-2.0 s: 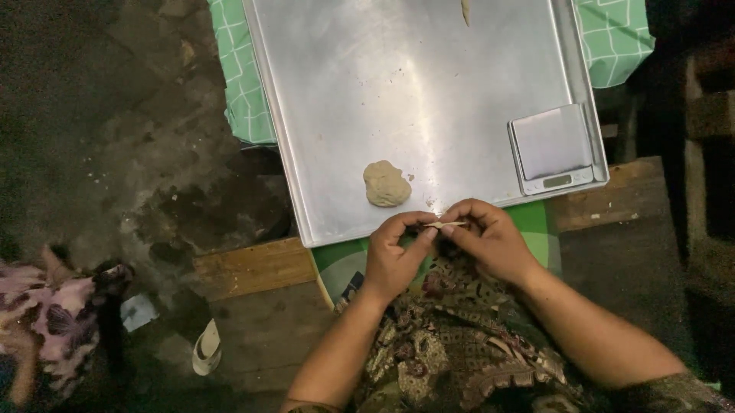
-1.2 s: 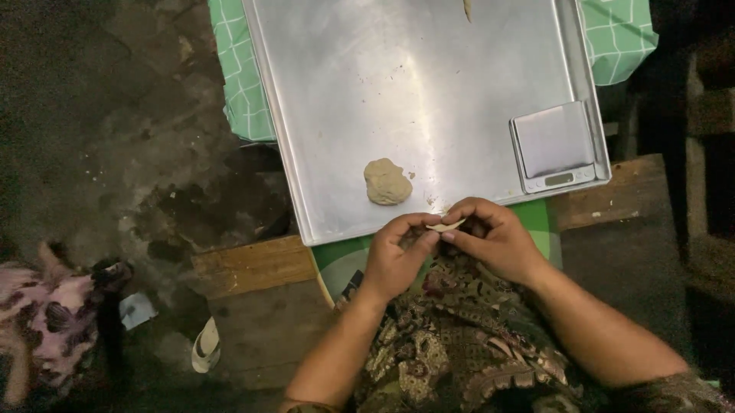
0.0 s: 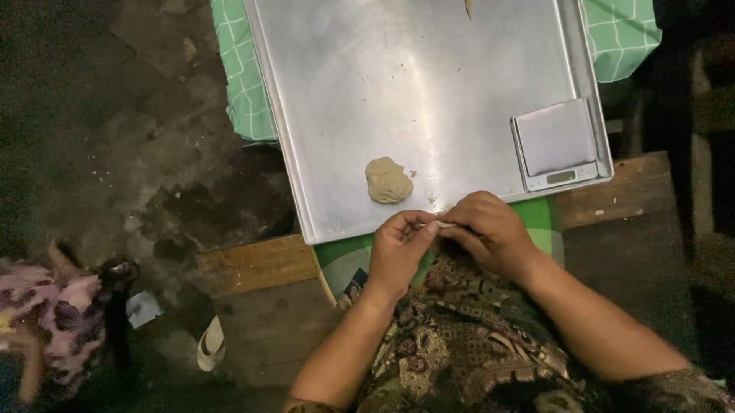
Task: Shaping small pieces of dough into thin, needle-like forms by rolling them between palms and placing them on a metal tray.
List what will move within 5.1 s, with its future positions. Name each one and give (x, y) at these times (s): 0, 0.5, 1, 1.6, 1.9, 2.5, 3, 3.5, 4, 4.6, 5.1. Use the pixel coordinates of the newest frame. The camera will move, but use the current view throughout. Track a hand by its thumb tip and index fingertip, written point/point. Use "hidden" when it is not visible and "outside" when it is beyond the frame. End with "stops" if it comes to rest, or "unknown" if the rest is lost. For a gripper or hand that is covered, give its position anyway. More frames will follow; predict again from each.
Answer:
right hand: (440, 230)/(440, 220) (448, 230)/(447, 224) (461, 238)/(456, 198) (450, 233)/(449, 225) (451, 233)/(454, 223) (452, 233)/(453, 218) (456, 237)/(457, 224) (454, 233)/(457, 220) (452, 229)/(455, 223) (453, 257)/(462, 229) (456, 233)/(459, 229)

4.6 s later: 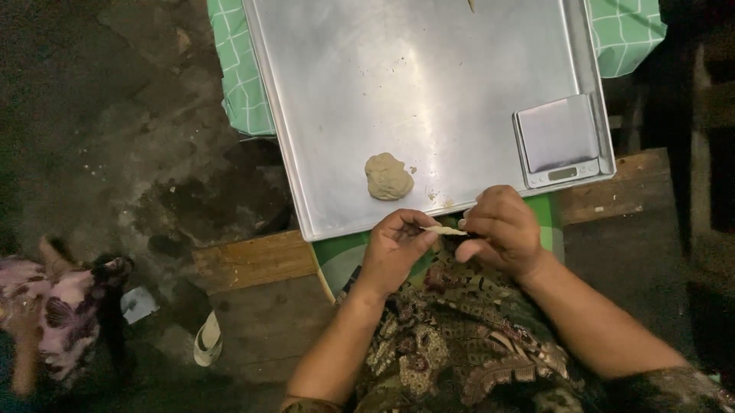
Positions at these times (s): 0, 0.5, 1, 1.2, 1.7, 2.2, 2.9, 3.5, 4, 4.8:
left hand: (437, 231)/(432, 223) (443, 232)/(437, 222) (446, 230)/(442, 222) (445, 227)/(441, 219) (444, 226)/(440, 216) (446, 225)/(441, 215) (454, 227)/(452, 213) (452, 237)/(447, 213) (449, 231)/(449, 215) (451, 239)/(443, 212)
right hand: (453, 254)/(463, 226) (456, 230)/(460, 225) (449, 243)/(456, 218) (459, 227)/(463, 217) (456, 238)/(470, 211) (458, 261)/(473, 205) (459, 228)/(461, 217) (465, 230)/(463, 221) stops

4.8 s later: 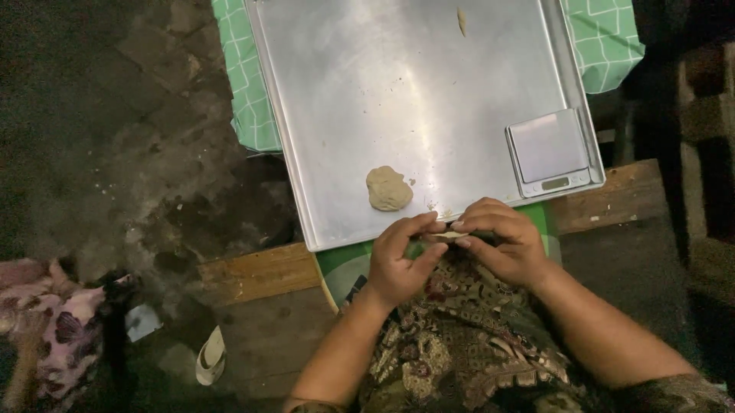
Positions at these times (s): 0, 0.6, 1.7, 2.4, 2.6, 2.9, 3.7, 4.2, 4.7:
thin tapered dough piece: (450, 235) (446, 208) (427, 53) (425, 45) (424, 48) (422, 41) (437, 66) (436, 69) (427, 41)
left hand: (447, 244)/(439, 218) (445, 211)/(442, 204) (401, 86)/(399, 76) (367, 106)/(368, 92) (361, 127)/(362, 111) (359, 145)/(359, 130) (351, 166)/(352, 152) (356, 177)/(356, 163) (353, 176)/(354, 163)
right hand: (457, 239)/(456, 230) (450, 213)/(449, 203) (464, 72)/(466, 57) (396, 104)/(415, 61) (389, 104)/(410, 58) (385, 93)/(407, 45) (408, 136)/(427, 78) (413, 142)/(433, 81) (403, 123)/(425, 64)

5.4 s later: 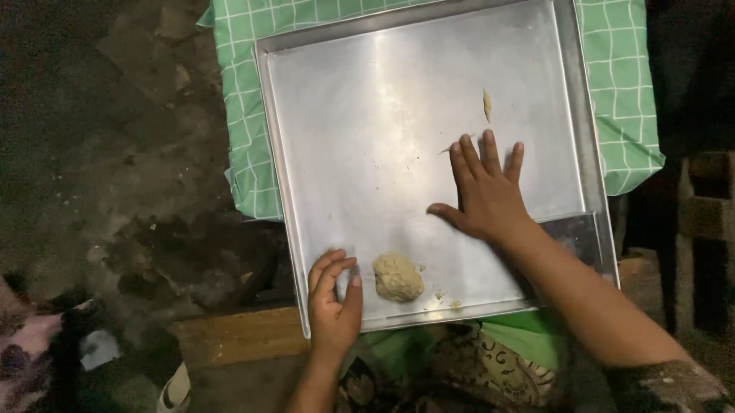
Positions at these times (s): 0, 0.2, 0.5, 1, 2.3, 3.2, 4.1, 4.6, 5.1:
thin tapered dough piece: (456, 146) (456, 138) (482, 183) (482, 183) (461, 205) (454, 199) (458, 188) (460, 183) (479, 187)
left hand: (354, 277)/(356, 262) (362, 274)/(364, 258) (349, 289)/(349, 273) (355, 294)/(354, 279) (429, 211)/(428, 189) (363, 271)/(362, 251) (361, 293)/(365, 281) stops
right hand: (427, 205)/(454, 142) (417, 185)/(447, 123) (445, 228)/(476, 164) (487, 225)/(512, 178) (433, 228)/(461, 171) (443, 235)/(461, 188) (368, 91)/(399, 32) (438, 228)/(471, 172) (499, 212)/(510, 190)

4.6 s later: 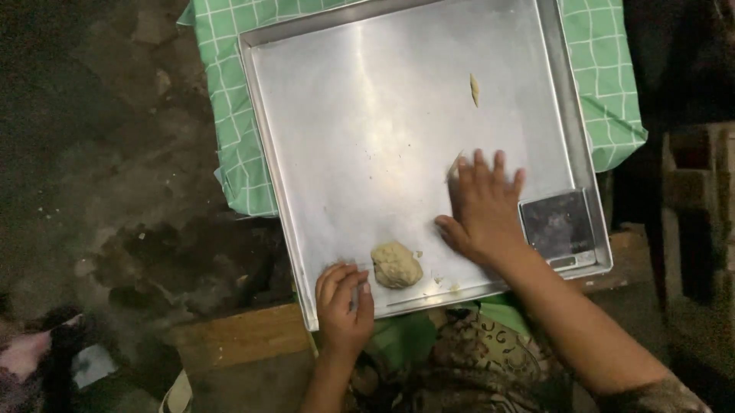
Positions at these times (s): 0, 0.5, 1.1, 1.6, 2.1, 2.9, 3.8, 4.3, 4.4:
thin tapered dough piece: (454, 168) (472, 172) (458, 178) (441, 266) (436, 278) (429, 277) (443, 283) (451, 282) (451, 283)
left hand: (362, 285)/(365, 274) (366, 286)/(368, 275) (365, 287)/(368, 276) (442, 286)/(430, 254) (440, 283)/(430, 273) (430, 281)/(423, 273) (441, 288)/(437, 275) (433, 284)/(434, 280) (431, 285)/(434, 280)
right hand: (435, 214)/(464, 157) (493, 195)/(502, 173) (462, 184)/(466, 183) (445, 274)/(457, 248) (456, 285)/(464, 267) (453, 279)/(452, 266) (448, 286)/(449, 277) stops

